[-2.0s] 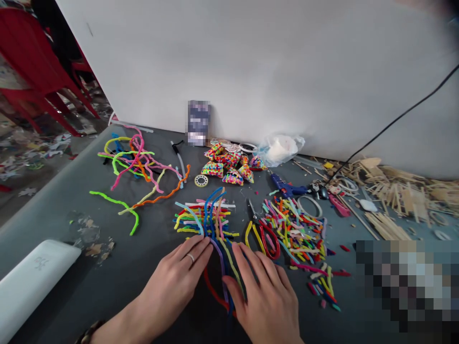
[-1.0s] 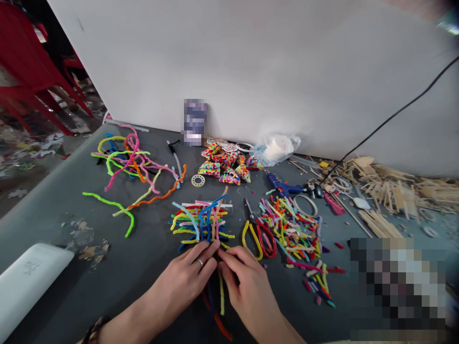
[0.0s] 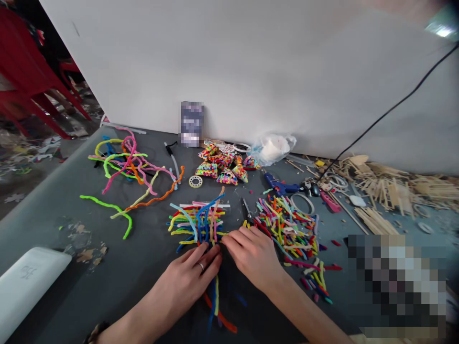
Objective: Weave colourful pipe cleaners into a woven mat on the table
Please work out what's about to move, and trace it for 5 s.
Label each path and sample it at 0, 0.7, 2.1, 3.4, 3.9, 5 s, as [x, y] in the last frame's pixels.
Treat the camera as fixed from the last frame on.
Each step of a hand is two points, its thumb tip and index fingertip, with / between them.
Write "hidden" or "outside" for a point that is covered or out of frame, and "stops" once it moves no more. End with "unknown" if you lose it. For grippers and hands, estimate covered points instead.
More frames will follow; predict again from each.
short magenta pipe cleaner: [301, 264] [301, 264] [306, 256] [201, 244] stops
left hand: [204, 269]/[220, 257] [210, 285]/[226, 259] [209, 281]/[227, 259] [217, 291]/[222, 261] [217, 291]/[221, 260] [211, 287]/[222, 260]
right hand: [230, 240]/[224, 243] [252, 257]/[238, 246] [307, 253]/[304, 255] [216, 247]/[204, 244] [221, 250]/[208, 243] [227, 249]/[217, 246]

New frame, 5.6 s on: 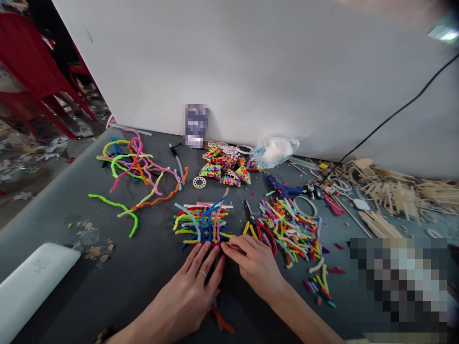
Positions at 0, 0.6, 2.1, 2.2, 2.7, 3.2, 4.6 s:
right hand: [236, 248]/[222, 246] [229, 239]/[220, 237] [236, 252]/[225, 255] [234, 256]/[225, 259] [238, 248]/[232, 256] [234, 250]/[226, 254] [240, 276]/[223, 269]

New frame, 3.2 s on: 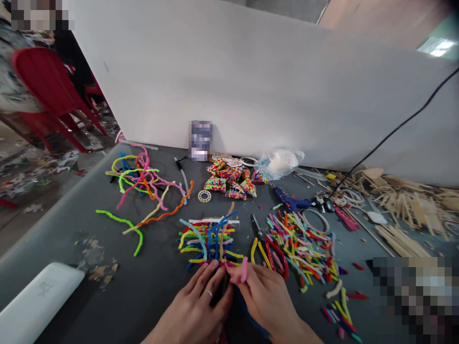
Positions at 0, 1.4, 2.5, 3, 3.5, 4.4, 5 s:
left hand: [222, 310]/[233, 282] [218, 307]/[233, 276] [222, 308]/[228, 275] [219, 301]/[225, 272] [217, 302]/[223, 274] [205, 296]/[219, 277] [206, 289]/[219, 272]
right hand: [242, 272]/[233, 277] [249, 302]/[231, 293] [222, 253]/[220, 249] [228, 266]/[223, 277] [229, 273]/[222, 277] [227, 273]/[218, 242] [222, 270]/[213, 271]

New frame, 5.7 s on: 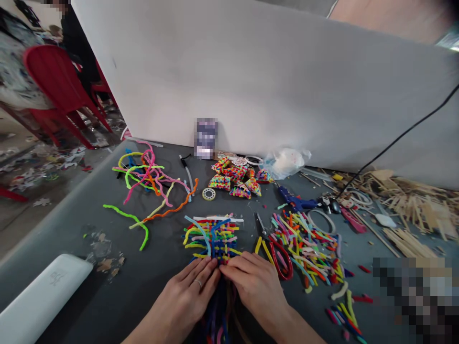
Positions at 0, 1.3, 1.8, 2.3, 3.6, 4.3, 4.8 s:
left hand: [203, 285]/[222, 271] [204, 292]/[223, 280] [208, 296]/[220, 279] [211, 297]/[221, 278] [196, 284]/[210, 271] [192, 278]/[209, 263] [185, 271]/[208, 262]
right hand: [224, 271]/[220, 272] [224, 269]/[219, 274] [225, 267]/[212, 238] [226, 266]/[214, 251] [216, 263]/[209, 244] [214, 264]/[205, 263] [213, 269]/[210, 275]

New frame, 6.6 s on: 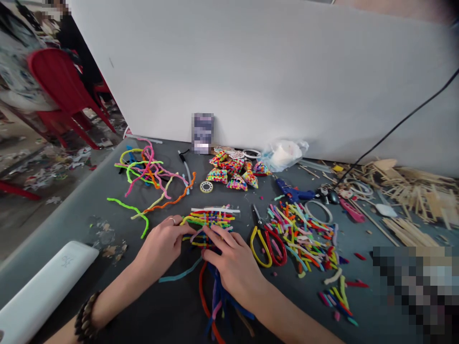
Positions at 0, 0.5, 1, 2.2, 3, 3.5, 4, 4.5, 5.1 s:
left hand: [177, 231]/[196, 233] [179, 232]/[201, 230] [182, 235]/[199, 233] [197, 264]/[212, 255] [206, 273]/[227, 258] [214, 275]/[230, 261] [214, 285]/[227, 262] [207, 273]/[225, 259] [212, 279]/[225, 261]
right hand: [214, 256]/[205, 257] [211, 254]/[204, 256] [210, 254]/[203, 255] [224, 274]/[209, 262] [244, 274]/[226, 259] [241, 256]/[227, 249] [245, 267]/[229, 254] [245, 268]/[226, 250] [241, 277]/[228, 262]

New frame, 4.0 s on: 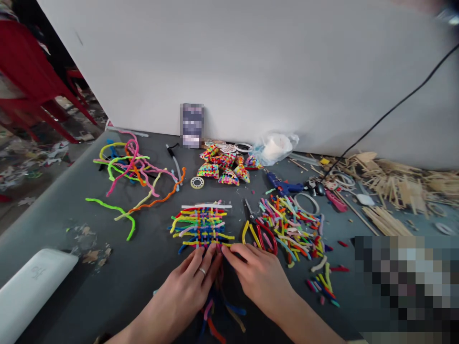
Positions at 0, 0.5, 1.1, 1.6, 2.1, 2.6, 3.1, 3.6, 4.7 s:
short cream pipe cleaner: hidden hidden hidden hidden hidden [297, 238] [218, 245] [216, 247] [236, 247]
left hand: [207, 281]/[220, 257] [200, 271]/[218, 255] [205, 275]/[217, 257] [205, 276]/[221, 257] [207, 278]/[222, 256] [209, 286]/[222, 257] [213, 288]/[221, 258] [211, 289]/[222, 260] [212, 280]/[224, 260]
right hand: [237, 261]/[222, 249] [237, 262]/[219, 246] [234, 272]/[220, 258] [231, 276]/[227, 274] [282, 242]/[276, 242] [302, 245]/[301, 246] [234, 244]/[225, 245] [230, 254]/[223, 250] [243, 266]/[231, 253]

